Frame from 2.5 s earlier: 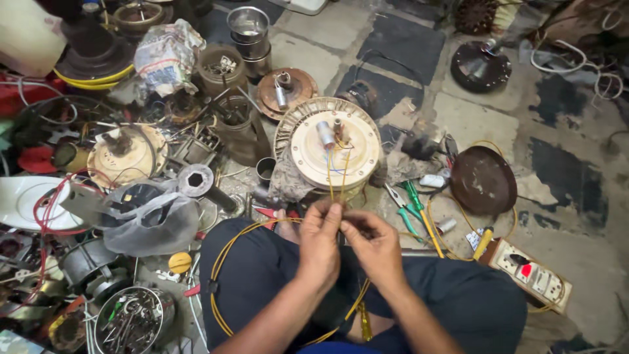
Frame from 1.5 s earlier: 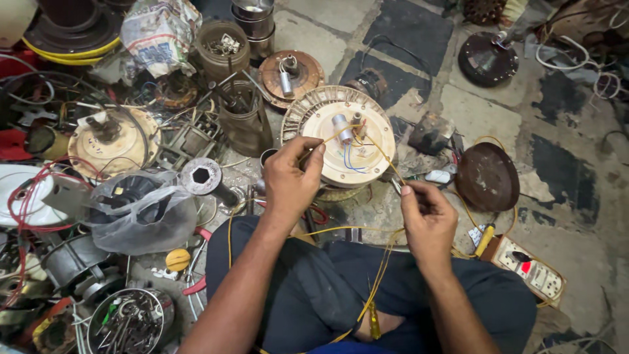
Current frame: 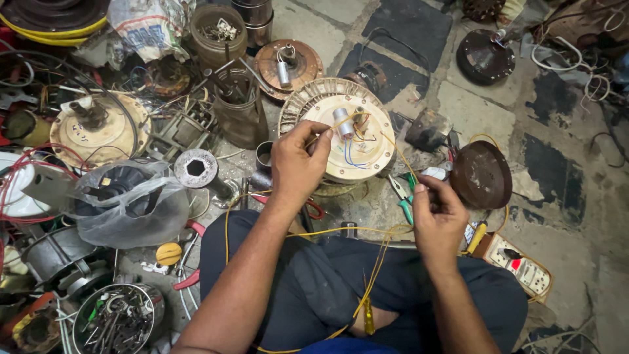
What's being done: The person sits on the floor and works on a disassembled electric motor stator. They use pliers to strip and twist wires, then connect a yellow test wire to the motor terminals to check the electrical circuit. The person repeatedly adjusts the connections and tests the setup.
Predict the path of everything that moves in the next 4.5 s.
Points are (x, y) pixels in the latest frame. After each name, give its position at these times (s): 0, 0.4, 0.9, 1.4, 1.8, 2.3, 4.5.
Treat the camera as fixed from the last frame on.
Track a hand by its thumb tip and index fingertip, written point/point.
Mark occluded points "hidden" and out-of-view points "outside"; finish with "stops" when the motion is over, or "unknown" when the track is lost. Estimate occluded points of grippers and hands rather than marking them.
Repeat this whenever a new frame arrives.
yellow test wire: (386, 239) (386, 241) (385, 238) (384, 239) (384, 237) (384, 240) (366, 190)
left hand: (328, 134)/(324, 132) (324, 131)/(320, 129) (326, 136)/(322, 132) (327, 136)/(322, 133) (327, 135)/(322, 133) (328, 137)/(323, 133) (360, 138)/(360, 131)
right hand: (419, 187)/(419, 179) (414, 186)/(414, 178) (416, 186)/(417, 178) (413, 186)/(414, 178) (402, 187)/(405, 178) (395, 189)/(397, 181) (381, 215)/(381, 206)

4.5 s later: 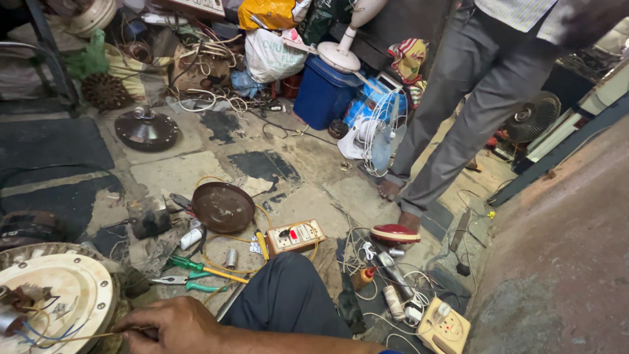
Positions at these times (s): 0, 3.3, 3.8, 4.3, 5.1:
yellow test wire: (98, 336) hidden outside outside outside
right hand: (131, 340)/(127, 332) (128, 351)/(123, 337) (130, 329)/(123, 321) (124, 327)/(117, 317) (156, 327)/(148, 321)

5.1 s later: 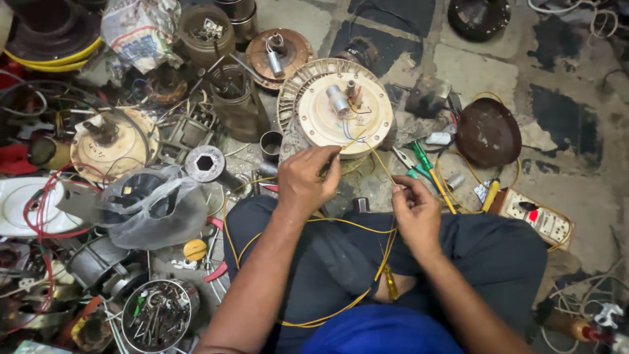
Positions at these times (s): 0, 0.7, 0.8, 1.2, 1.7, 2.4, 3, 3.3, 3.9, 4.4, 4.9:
left hand: (335, 158)/(336, 150) (338, 160)/(338, 151) (333, 156)/(334, 146) (330, 155)/(332, 146) (329, 164)/(336, 144) (353, 153)/(359, 140) (355, 150)/(363, 138) (352, 145)/(358, 137) (335, 158)/(336, 144) (336, 160)/(340, 145) (353, 145)/(351, 136)

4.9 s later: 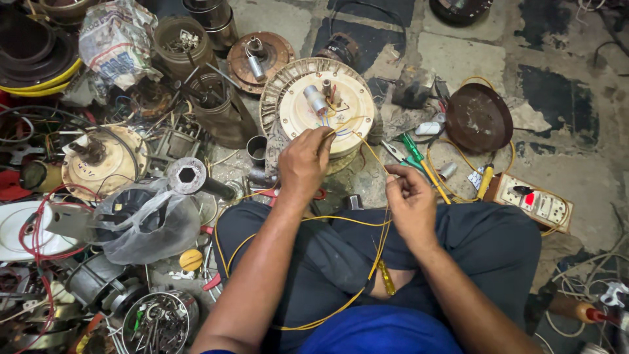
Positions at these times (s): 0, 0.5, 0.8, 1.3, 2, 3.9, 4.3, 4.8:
yellow test wire: (385, 226) (386, 226) (382, 224) (376, 207) (376, 206) (412, 226) (366, 207) (376, 207)
left hand: (332, 139)/(329, 130) (334, 143)/(333, 132) (324, 142)/(320, 133) (294, 137)/(291, 133) (295, 141)/(293, 138) (309, 137)/(300, 127) (272, 139)/(269, 137) (284, 144)/(281, 141)
right hand: (390, 179)/(388, 169) (391, 179)/(389, 169) (399, 179)/(397, 170) (383, 151)/(382, 141) (387, 147)/(386, 137) (407, 146)/(411, 141) (387, 142)/(386, 134) (393, 143)/(391, 135)

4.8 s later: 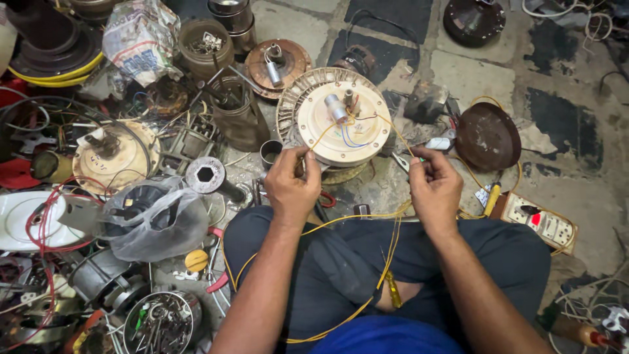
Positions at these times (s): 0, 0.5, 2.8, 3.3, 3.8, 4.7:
yellow test wire: (397, 222) (403, 223) (421, 259) (405, 250) (403, 237) (410, 237)
left hand: (309, 154)/(307, 151) (319, 120)/(318, 113) unknown
right hand: (414, 160)/(412, 152) (416, 162)/(414, 154) (422, 176)/(418, 164) (412, 178)/(412, 164) (422, 171)/(421, 162) (426, 171)/(425, 162)

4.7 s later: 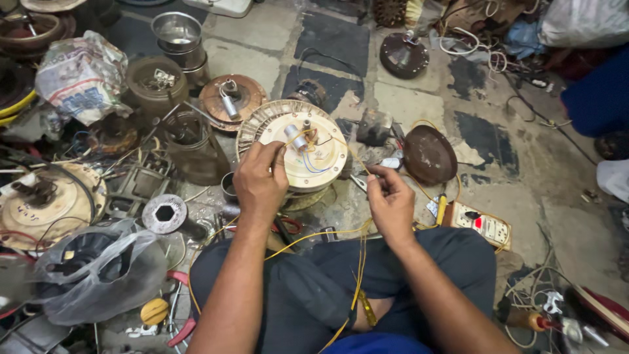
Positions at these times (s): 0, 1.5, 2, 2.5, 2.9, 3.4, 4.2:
yellow test wire: (364, 237) (366, 257) (367, 259) (363, 260) (363, 258) (347, 238) (347, 237)
right hand: (371, 178)/(369, 170) (360, 179)/(358, 171) (359, 181)/(358, 174) (357, 181)/(355, 173) (359, 181)/(361, 170) (358, 176)/(356, 170) (358, 175)/(356, 169)

